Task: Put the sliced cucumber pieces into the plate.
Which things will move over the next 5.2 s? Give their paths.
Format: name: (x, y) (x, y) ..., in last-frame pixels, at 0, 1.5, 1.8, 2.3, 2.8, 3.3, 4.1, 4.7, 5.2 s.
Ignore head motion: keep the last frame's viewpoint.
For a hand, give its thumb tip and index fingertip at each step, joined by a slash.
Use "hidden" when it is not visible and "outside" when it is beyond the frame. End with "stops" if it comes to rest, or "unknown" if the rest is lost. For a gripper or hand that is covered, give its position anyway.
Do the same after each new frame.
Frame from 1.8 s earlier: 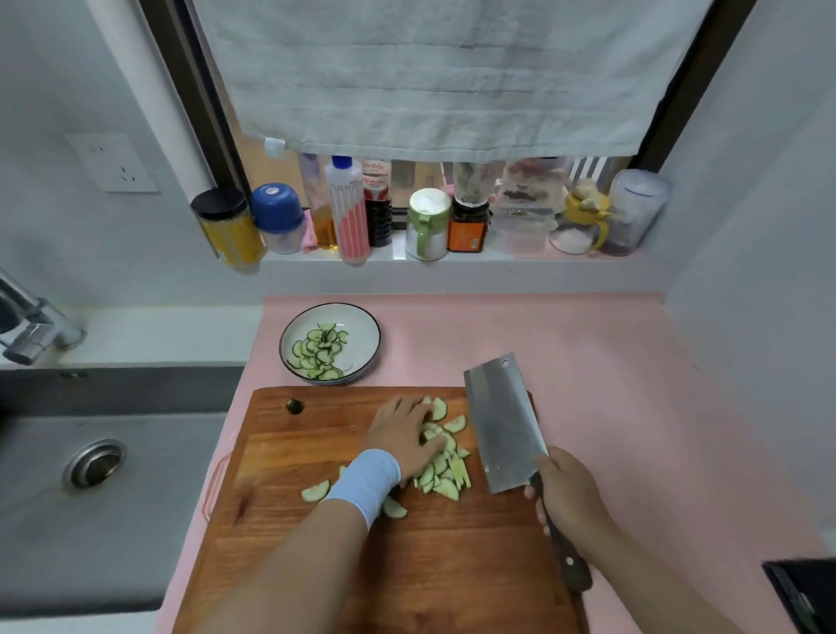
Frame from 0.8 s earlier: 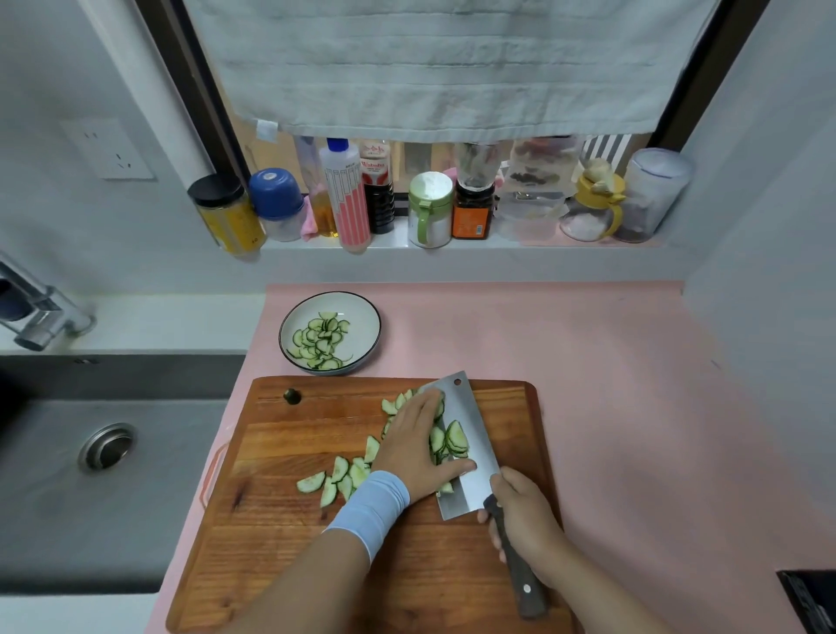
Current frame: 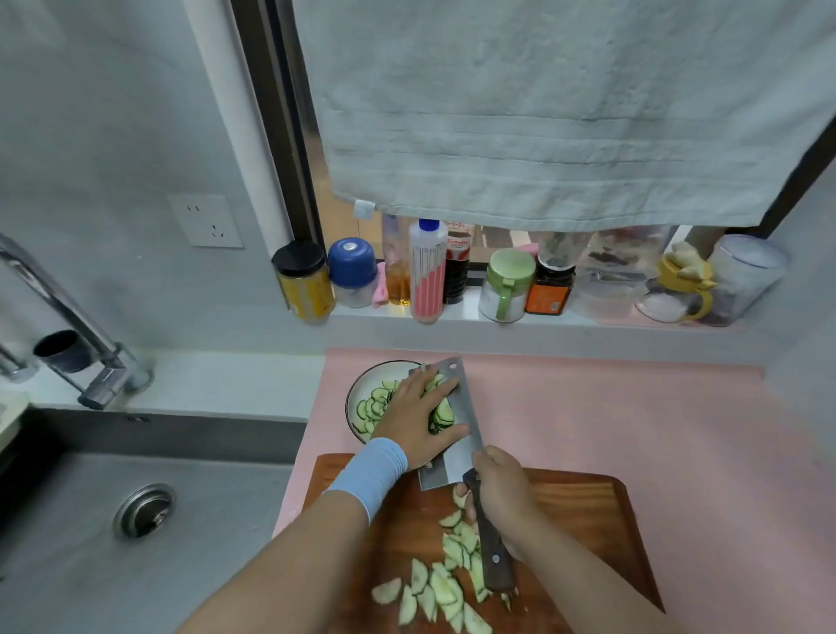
steel cleaver with dark handle: (457, 447) (437, 436) (486, 459) (586, 581) (542, 580) (512, 578) (441, 431) (441, 425) (471, 474)
bunch of cucumber slices: (439, 407) (400, 415) (396, 407) (396, 407) (396, 407) (396, 407) hidden hidden hidden
bunch of cucumber slices: (465, 543) (465, 543) (465, 543) (494, 549) (490, 539) (479, 535) (404, 429) (399, 411) (394, 410)
left hand: (466, 426)/(453, 379) (382, 412)/(388, 389) (413, 438)/(422, 429) (529, 592)/(498, 493) (503, 546)/(465, 483) (517, 551)/(491, 479) (404, 391)/(405, 386) (399, 403)/(395, 383) (394, 475)/(397, 467)
right hand: (478, 457)/(469, 471) (461, 440)/(448, 452) (518, 467)/(505, 489) (629, 598)/(608, 615) (571, 599)/(554, 612) (536, 590)/(522, 611) (465, 433)/(451, 450) (465, 432)/(450, 444) (503, 480)/(484, 490)

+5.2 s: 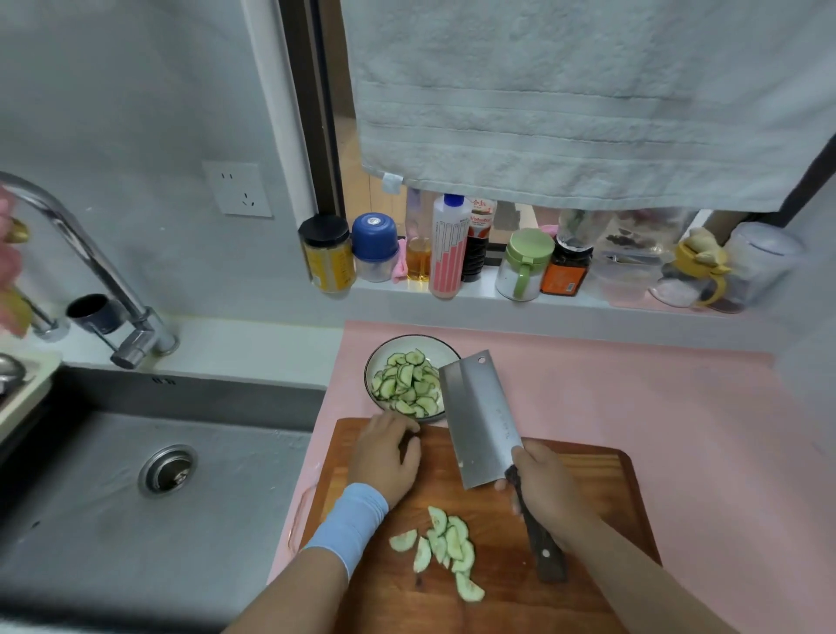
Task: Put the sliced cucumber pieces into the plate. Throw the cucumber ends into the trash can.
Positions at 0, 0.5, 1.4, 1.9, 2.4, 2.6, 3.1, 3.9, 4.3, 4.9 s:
steel cleaver with dark handle: (489, 442) (541, 564) (460, 578) (461, 421) (457, 395) (459, 394) (465, 387) (477, 393) (491, 446) (596, 560)
bunch of cucumber slices: (444, 544) (443, 522) (429, 508) (432, 382) (426, 384) (420, 386) (425, 386) (415, 384) stops
dark green cucumber end: (380, 446) (380, 446) (380, 446) hidden hidden hidden hidden hidden hidden (409, 505)
left hand: (414, 440)/(416, 433) (469, 543)/(441, 488) (453, 526)/(438, 473) (444, 374)/(447, 353) (429, 379)/(434, 367) (413, 380)/(420, 365) (421, 375)/(426, 351) (414, 363)/(413, 333) (384, 454)/(382, 427) (413, 515)/(417, 492)
right hand: (519, 448)/(500, 457) (581, 583)/(564, 603) (476, 593)/(467, 613) (476, 426)/(465, 441) (475, 399)/(465, 415) (479, 398)/(469, 414) (486, 389)/(476, 403) (498, 397)/(487, 413) (522, 454)/(504, 467) (611, 580)/(611, 601)

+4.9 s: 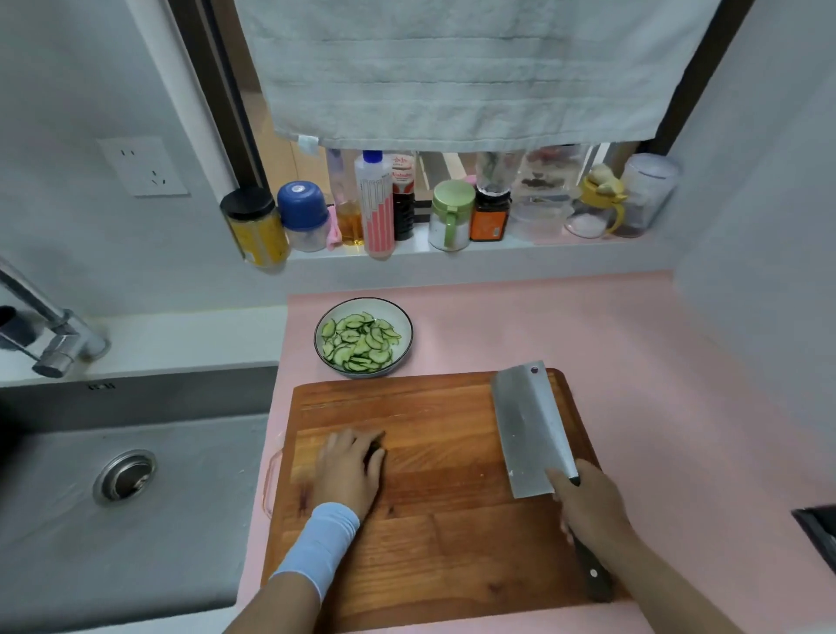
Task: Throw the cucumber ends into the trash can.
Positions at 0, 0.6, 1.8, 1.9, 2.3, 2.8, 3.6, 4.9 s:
steel cleaver with dark handle: (538, 454) (534, 485) (410, 478) (440, 475) (509, 492) (408, 484) (416, 498) outside
dark green cucumber end: (375, 447) (399, 457) (390, 431) (420, 429) (489, 447) (383, 443) (383, 445) outside
left hand: (380, 454)/(380, 434) (378, 460)/(376, 434) (310, 418)/(324, 398) (319, 438)/(324, 407) (333, 454)/(334, 420) (303, 457)/(319, 421) (400, 443)/(405, 423) outside
right hand: (551, 466)/(553, 483) (538, 499)/(557, 516) (420, 485)/(418, 509) (447, 483)/(447, 507) (512, 505)/(517, 519) (408, 495)/(418, 511) (418, 503)/(419, 524) outside

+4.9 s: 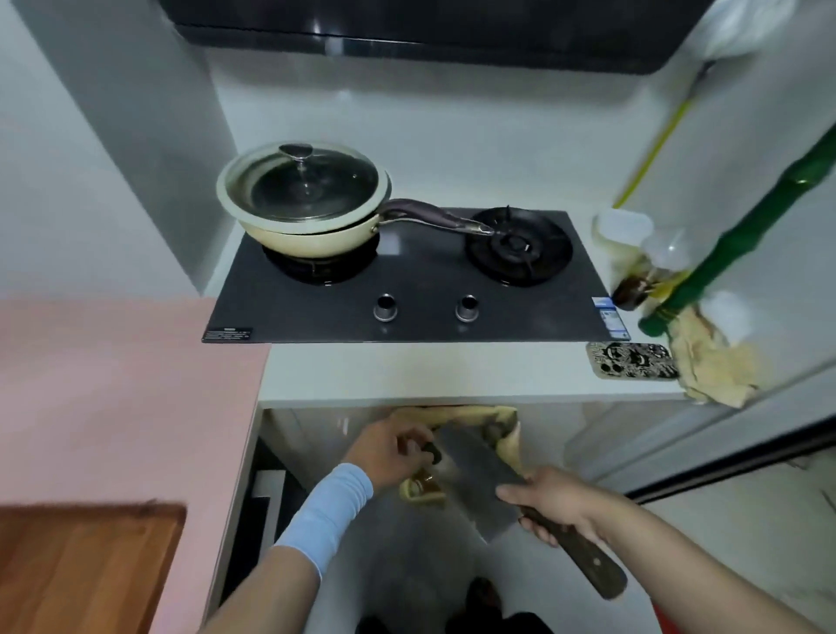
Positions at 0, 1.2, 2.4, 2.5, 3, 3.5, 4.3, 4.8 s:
steel cleaver with dark handle: (496, 492) (516, 467) (499, 453) (500, 452) (503, 453) (521, 453) (511, 454) (507, 467)
left hand: (431, 458)/(435, 448) (422, 435)/(423, 431) (436, 439)/(436, 436) (421, 444)/(423, 442) (453, 435)/(451, 427) (469, 425)/(471, 416) (419, 432)/(435, 424) (494, 507)/(503, 473)
right hand: (498, 491)/(515, 507) (528, 469)/(528, 476) (566, 486)/(541, 460) (574, 494)/(542, 462) (585, 506)/(545, 467) (596, 508)/(561, 465) (549, 471)/(549, 464) (519, 471)/(525, 484)

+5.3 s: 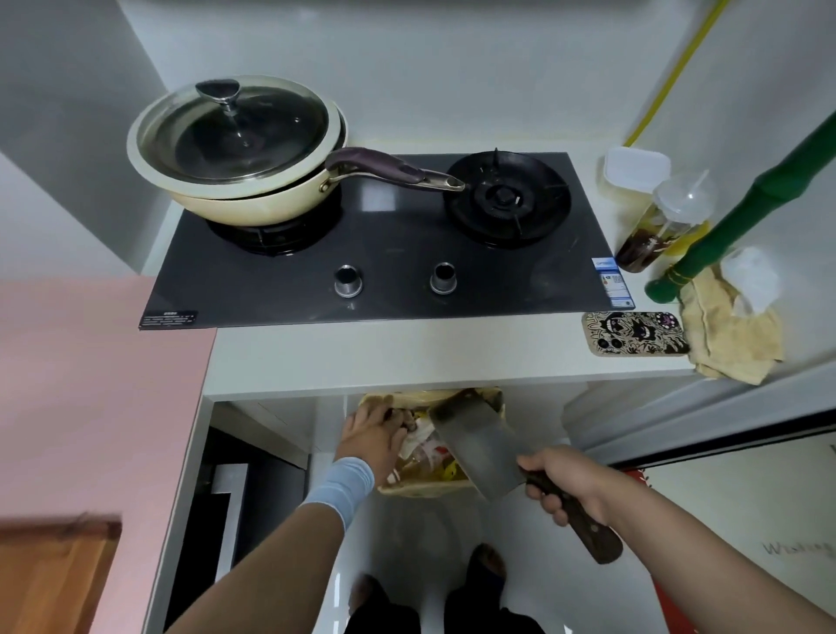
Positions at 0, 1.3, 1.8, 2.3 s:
steel cleaver with dark handle: (499, 457) outside outside outside
left hand: (403, 428)/(402, 413) outside outside outside
right hand: (520, 461)/(527, 483) (27, 549)/(22, 540) outside outside

